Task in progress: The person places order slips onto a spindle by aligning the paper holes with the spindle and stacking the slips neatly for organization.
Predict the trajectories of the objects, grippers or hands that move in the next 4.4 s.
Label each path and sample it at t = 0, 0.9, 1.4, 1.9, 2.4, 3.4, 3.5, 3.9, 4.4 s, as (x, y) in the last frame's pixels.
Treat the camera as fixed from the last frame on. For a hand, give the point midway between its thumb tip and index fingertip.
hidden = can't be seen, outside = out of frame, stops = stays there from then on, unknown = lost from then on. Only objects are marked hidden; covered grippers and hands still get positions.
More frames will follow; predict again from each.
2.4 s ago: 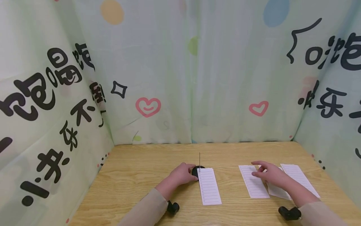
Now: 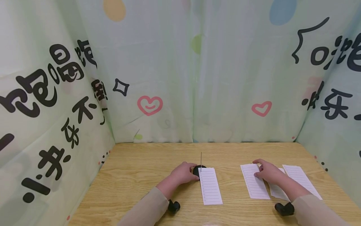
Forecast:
white lined order slip: (255, 181) (254, 181) (252, 179) (247, 174) (234, 170) (223, 169) (222, 169) (218, 168) (215, 168)
left hand: (202, 171) (202, 171) (202, 170) (202, 170) (202, 170) (203, 168) (203, 167) (202, 161) (204, 154)
right hand: (257, 167) (258, 164) (256, 162) (251, 158) (240, 153) (228, 151) (228, 151) (224, 150) (221, 150)

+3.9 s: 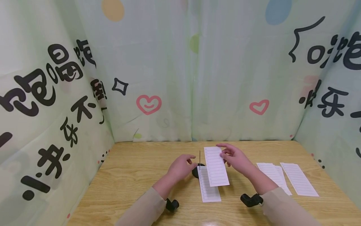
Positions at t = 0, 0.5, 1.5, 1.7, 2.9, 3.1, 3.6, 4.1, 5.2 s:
white lined order slip: (216, 166) (212, 165) (211, 166) (210, 166) (209, 166) (209, 166) (210, 170) (210, 176) (210, 183)
left hand: (201, 160) (202, 152) (206, 149) (205, 149) (204, 149) (204, 149) (204, 153) (204, 158) (203, 168)
right hand: (222, 149) (219, 148) (216, 149) (216, 149) (216, 149) (216, 149) (216, 152) (216, 159) (214, 167)

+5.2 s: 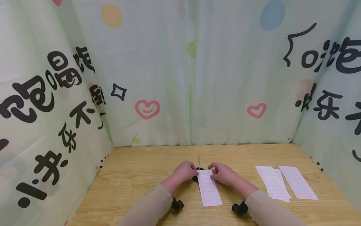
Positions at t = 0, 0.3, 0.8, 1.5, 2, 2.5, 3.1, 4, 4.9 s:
right hand: (213, 171) (214, 171) (216, 171) (238, 170) (256, 169) (265, 167) (271, 169) (270, 170) unknown

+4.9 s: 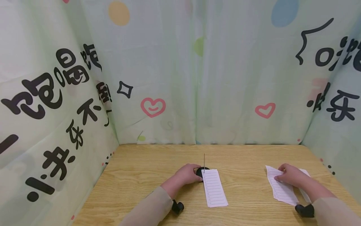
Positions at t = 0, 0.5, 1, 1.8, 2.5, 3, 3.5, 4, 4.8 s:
white lined order slip: (281, 184) (281, 184) (281, 184) (278, 185) (273, 181) (257, 177) (241, 174) (237, 174) (222, 170)
left hand: (206, 172) (206, 171) (206, 172) (206, 172) (206, 172) (206, 172) (206, 172) (205, 171) (207, 153)

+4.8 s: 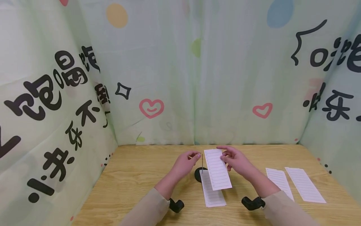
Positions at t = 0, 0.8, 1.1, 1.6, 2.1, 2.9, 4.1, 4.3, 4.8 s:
white lined order slip: (218, 169) (215, 170) (215, 170) (214, 171) (214, 171) (213, 174) (213, 188) stops
left hand: (206, 153) (208, 152) (208, 152) (208, 153) (207, 152) (206, 156) (205, 170) stops
right hand: (222, 151) (219, 151) (219, 152) (219, 152) (218, 153) (218, 156) (216, 172) stops

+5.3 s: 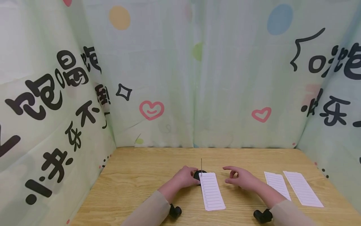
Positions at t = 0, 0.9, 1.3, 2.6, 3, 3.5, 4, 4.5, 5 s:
white lined order slip: (278, 186) (278, 186) (278, 186) hidden hidden hidden (278, 187) (273, 185) (266, 180)
right hand: (228, 173) (269, 174) (276, 173) unknown

